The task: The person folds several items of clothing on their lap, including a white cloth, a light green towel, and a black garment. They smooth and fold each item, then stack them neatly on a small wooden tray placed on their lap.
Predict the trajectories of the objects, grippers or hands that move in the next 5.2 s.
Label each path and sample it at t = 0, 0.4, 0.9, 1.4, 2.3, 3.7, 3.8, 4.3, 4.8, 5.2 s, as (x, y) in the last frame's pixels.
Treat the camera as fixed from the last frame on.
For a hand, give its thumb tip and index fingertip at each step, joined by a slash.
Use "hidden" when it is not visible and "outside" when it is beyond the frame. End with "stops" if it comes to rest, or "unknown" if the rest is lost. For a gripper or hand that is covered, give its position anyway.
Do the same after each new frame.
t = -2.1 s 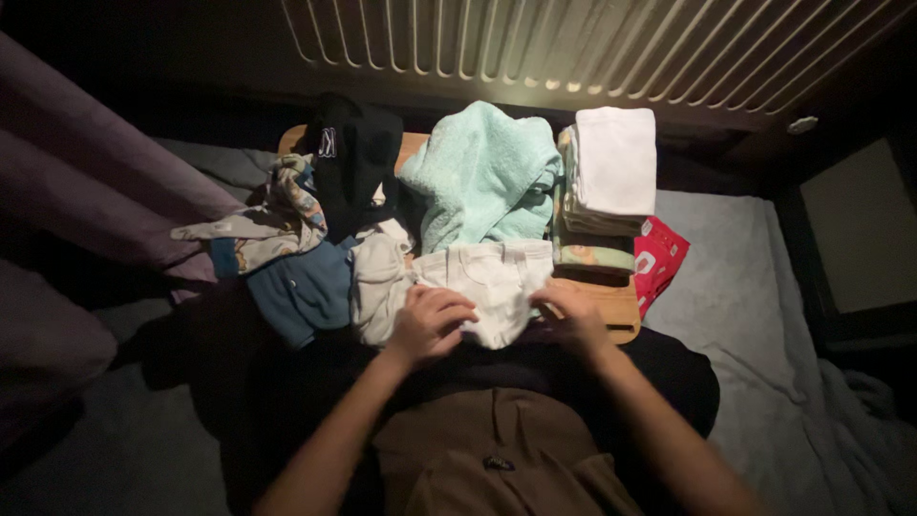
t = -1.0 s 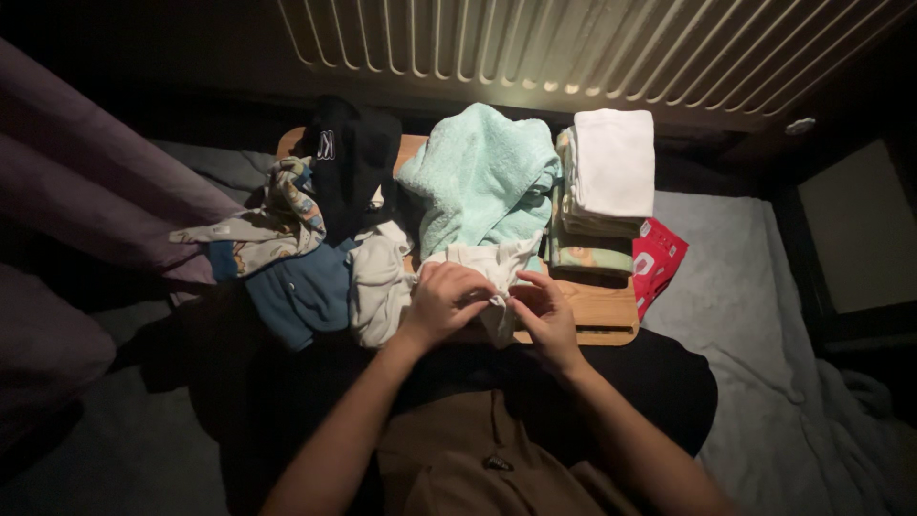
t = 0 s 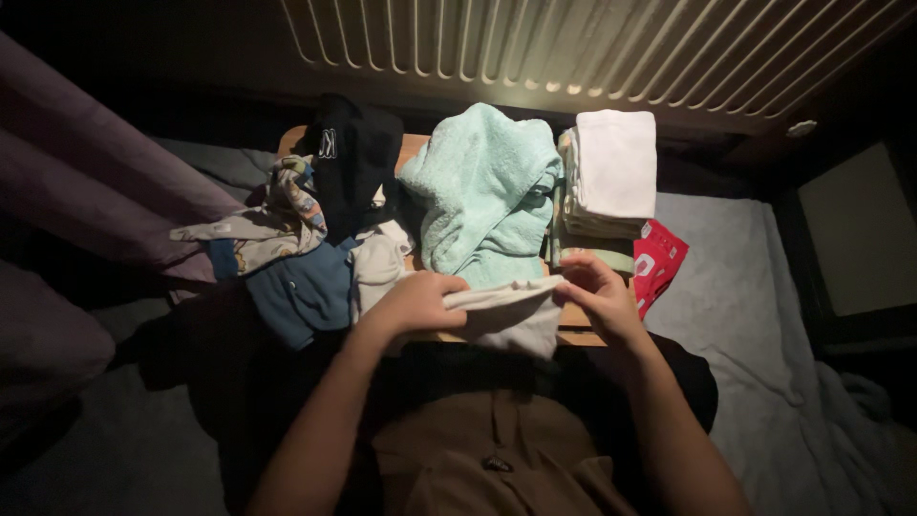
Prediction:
small white cloth: (504, 308) (487, 291) (490, 283) (492, 287) (486, 290) (485, 293) (489, 294) (496, 295) (570, 210) (624, 144)
left hand: (462, 321)/(467, 301) (439, 326)/(444, 309) (492, 316)/(486, 284) (461, 292)/(468, 274) (450, 318)/(460, 308) (459, 301)/(446, 275) (456, 302)/(445, 276) (460, 312)/(449, 290) (537, 255)/(553, 219) (593, 201)/(620, 161)
right hand: (560, 288)/(560, 266) (552, 312)/(537, 288) (543, 314)/(521, 294) (548, 292)/(532, 277) (545, 315)/(531, 302) (515, 288)/(522, 271) (524, 286)/(524, 271) (534, 297)/(531, 274) (612, 175)/(617, 162) (653, 104)/(665, 81)

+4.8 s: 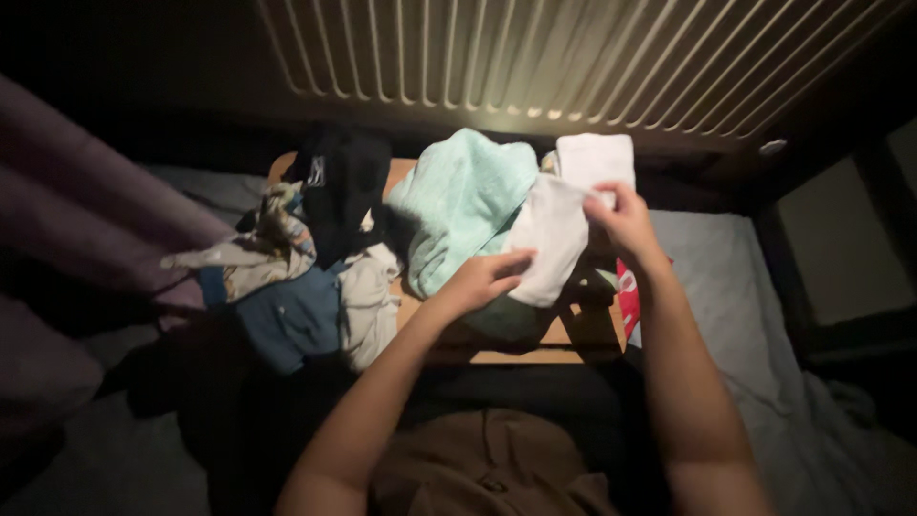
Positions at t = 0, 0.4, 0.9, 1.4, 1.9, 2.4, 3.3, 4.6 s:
small white cloth: (549, 239) (596, 173) (603, 169) (596, 173) (593, 177) stops
light green towel: (461, 209) (461, 209) (461, 209) (461, 209) (461, 209) (461, 209) (478, 243) (467, 276)
left hand: (519, 284)/(533, 249) (570, 230)/(593, 191) (574, 227)/(584, 212) (608, 266)/(602, 215) (596, 289)/(596, 230) (447, 275)/(468, 250) (397, 224)/(414, 208) (472, 267)/(467, 253)
right hand: (586, 205)/(591, 193) (620, 138)/(629, 117) (626, 152)/(638, 128) (586, 165)/(587, 138) (568, 177)/(569, 153) (533, 216)/(529, 176) (523, 316)/(502, 275) (513, 321)/(533, 257)

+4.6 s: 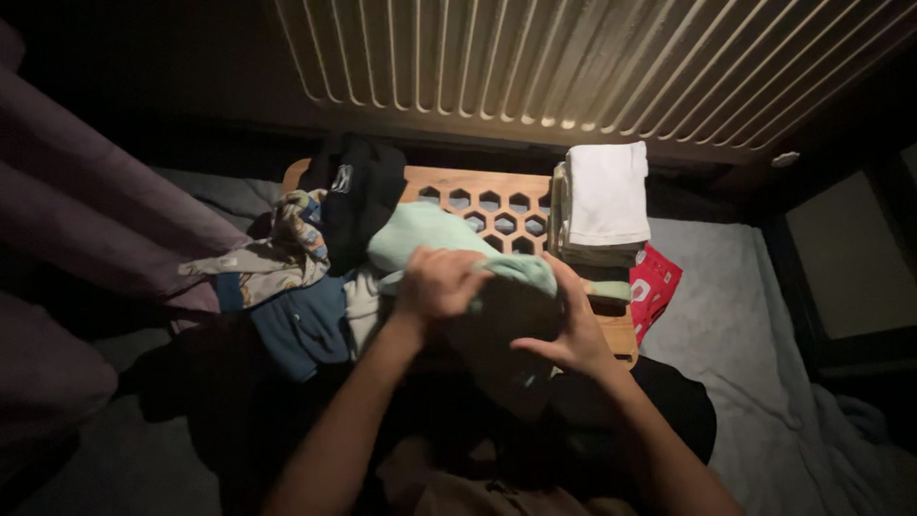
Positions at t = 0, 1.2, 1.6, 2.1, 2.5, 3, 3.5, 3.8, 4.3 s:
light green towel: (483, 287) (498, 278) (467, 173) (462, 263) stops
left hand: (487, 276)/(482, 261) (398, 193)/(398, 178) (343, 208)/(348, 203) (348, 321)/(357, 300) (390, 327)/(363, 332) (414, 309)/(405, 296) (498, 357)/(478, 286) stops
right hand: (527, 332)/(549, 269) (575, 246)/(559, 232) (600, 275)/(580, 230) (539, 335)/(529, 318) (490, 356)/(477, 323) (525, 326)/(520, 313) (505, 318)/(508, 314) (495, 322)/(495, 316) (494, 320)/(497, 315)

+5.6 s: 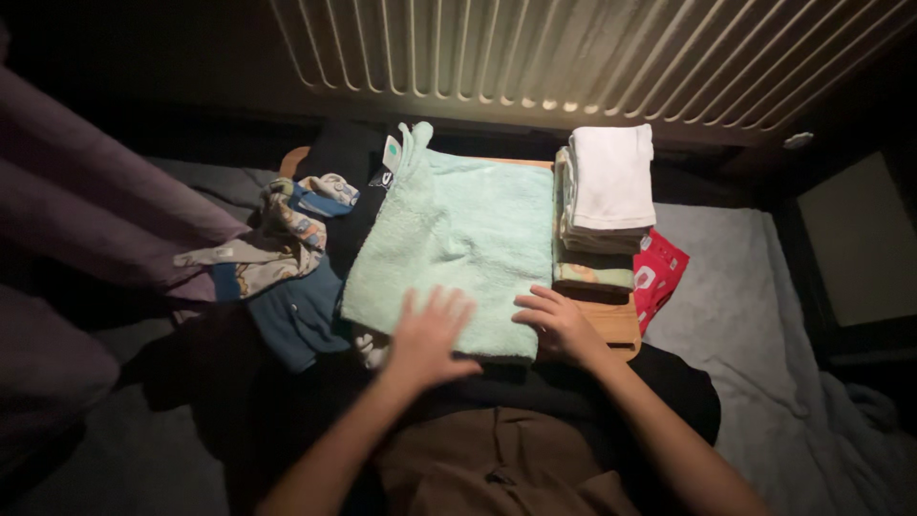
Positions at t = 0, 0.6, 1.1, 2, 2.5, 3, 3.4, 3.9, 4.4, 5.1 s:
light green towel: (457, 254) (442, 272) (455, 283) (445, 298) (469, 293) (466, 297) (493, 297) (485, 304) (428, 305) (430, 304)
left hand: (471, 368)/(470, 299) (446, 375)/(478, 344) (406, 243)/(377, 213) (385, 285)/(356, 260) (470, 342)/(478, 328) (485, 394)/(501, 373) (507, 343)/(504, 312) (519, 316)/(481, 254) (360, 269)/(341, 220) (362, 273)/(344, 235)
right hand: (533, 329)/(517, 315) (545, 269)/(542, 255) (514, 264)/(514, 247) (521, 298)/(518, 275) (525, 280)/(512, 265) (483, 258)/(514, 226) (517, 284)/(557, 236) (539, 254)/(551, 228) (513, 302)/(499, 279) (520, 310)/(532, 282)

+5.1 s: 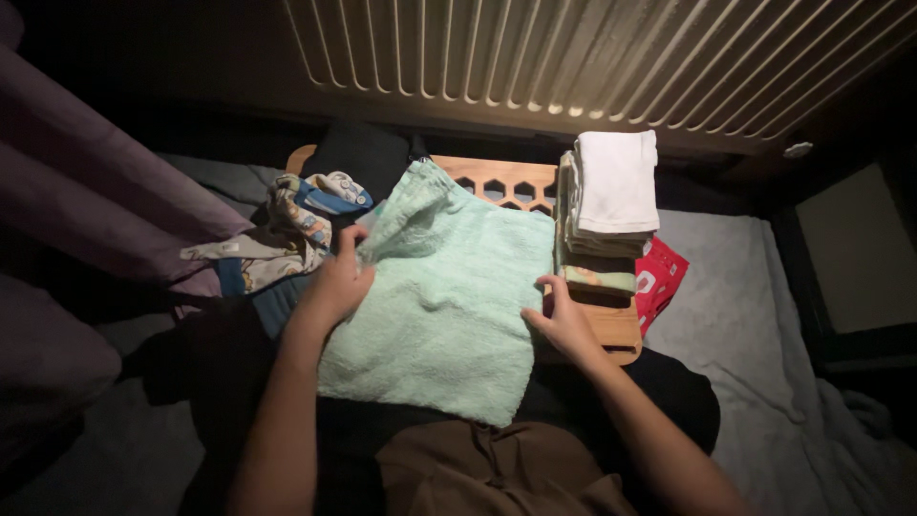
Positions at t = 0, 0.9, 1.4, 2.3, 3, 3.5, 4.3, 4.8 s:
light green towel: (438, 301) (470, 269) (459, 295) (459, 301) (458, 304) (461, 305) (461, 305) (455, 337)
left hand: (373, 267)/(357, 230) (340, 261)/(361, 228) (359, 338)/(371, 315) (393, 273)/(356, 229) (377, 271)/(370, 253) (444, 294)/(452, 217) (396, 289)/(376, 226) (371, 382)/(367, 356)
right hand: (527, 311)/(540, 284) (591, 284)/(583, 246) (564, 345)/(555, 326) (542, 291)/(562, 245) (547, 285)/(551, 279) (562, 307)/(558, 290) (557, 313)/(557, 282) (553, 367)/(545, 354)

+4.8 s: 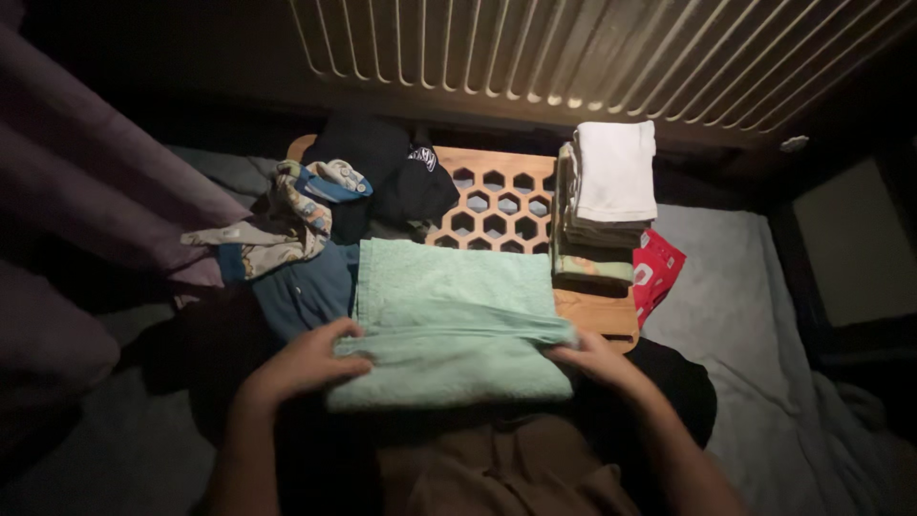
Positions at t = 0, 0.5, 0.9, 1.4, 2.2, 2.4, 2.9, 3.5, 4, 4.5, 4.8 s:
light green towel: (453, 327) (448, 325) (451, 325) (460, 287) (466, 290) (466, 288) (470, 317) (512, 193) (509, 194) (514, 207) (517, 205)
left hand: (369, 371)/(365, 345) (366, 338)/(358, 307) (367, 339)/(387, 331) (355, 354)/(351, 315) (381, 272)/(353, 280) (408, 300)/(388, 258) (451, 310)/(468, 304) (492, 255)/(500, 213) (496, 292)/(513, 275) (516, 310)/(523, 282) (518, 307)/(525, 279)
right hand: (551, 356)/(543, 344) (560, 373)/(534, 356) (555, 351)/(538, 326) (560, 297)/(550, 290) (495, 305)/(491, 268) (495, 298)/(492, 262) (501, 331)/(490, 291) (515, 213)/(525, 191) (522, 222)/(545, 179) (489, 182)/(501, 150) (490, 183)/(502, 152)

